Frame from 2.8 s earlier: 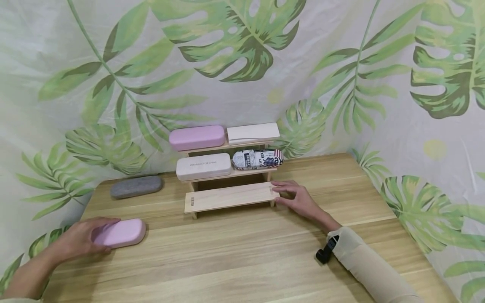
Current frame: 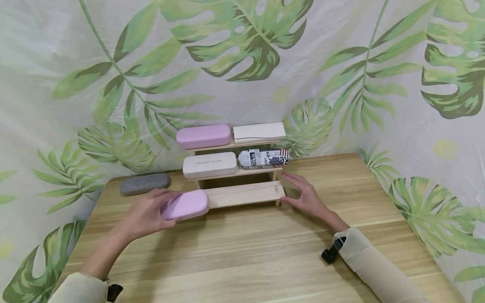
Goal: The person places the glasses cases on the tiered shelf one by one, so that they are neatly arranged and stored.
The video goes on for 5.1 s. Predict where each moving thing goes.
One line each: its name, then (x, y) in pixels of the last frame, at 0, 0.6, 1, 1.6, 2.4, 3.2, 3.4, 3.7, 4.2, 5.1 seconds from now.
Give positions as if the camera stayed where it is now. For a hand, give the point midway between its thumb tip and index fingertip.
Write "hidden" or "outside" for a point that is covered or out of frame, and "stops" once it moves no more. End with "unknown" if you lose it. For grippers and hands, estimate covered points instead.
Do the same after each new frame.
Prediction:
pink glasses case: (184, 206) (202, 203) (213, 202) (222, 201) (235, 197) (243, 195) (245, 194) (248, 193) (253, 191) (262, 189)
left hand: (173, 206) (192, 203) (204, 202) (213, 200) (226, 195) (235, 194) (236, 193) (240, 192) (244, 191) (253, 188)

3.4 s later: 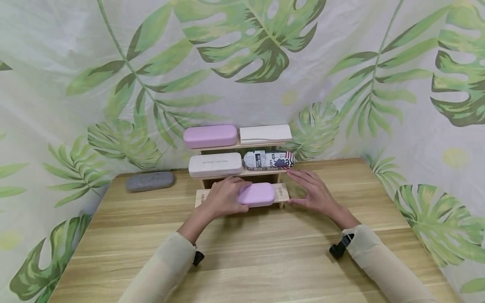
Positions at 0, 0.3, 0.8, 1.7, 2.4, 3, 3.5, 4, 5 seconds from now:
pink glasses case: (249, 195) (253, 194) (258, 192) (266, 190) stops
left hand: (241, 194) (244, 193) (249, 191) (257, 189) (260, 188) (259, 189) (255, 191) (244, 194) (212, 198)

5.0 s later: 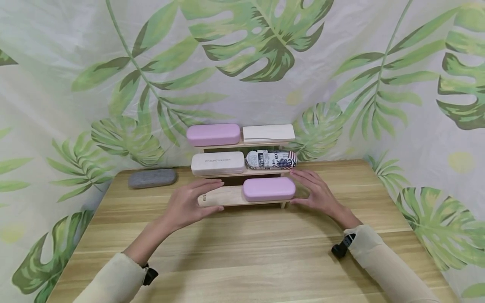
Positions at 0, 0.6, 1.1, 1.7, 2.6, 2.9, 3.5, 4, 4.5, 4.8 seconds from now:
left hand: (215, 196) (198, 194) (185, 189) (167, 181) (156, 177) (157, 176) (155, 176) (156, 177) (157, 181) (156, 184)

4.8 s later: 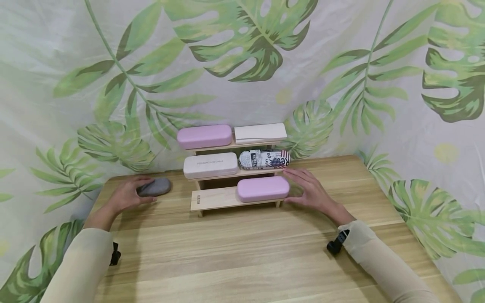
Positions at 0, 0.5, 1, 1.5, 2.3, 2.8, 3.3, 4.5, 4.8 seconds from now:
gray glasses case: (148, 189) (148, 193) (150, 196) (151, 198) (157, 197) (167, 200) (181, 201) (205, 199) (209, 198)
left hand: (148, 189) (147, 193) (147, 196) (148, 198) (152, 198) (161, 200) (173, 202) (199, 200) (202, 199)

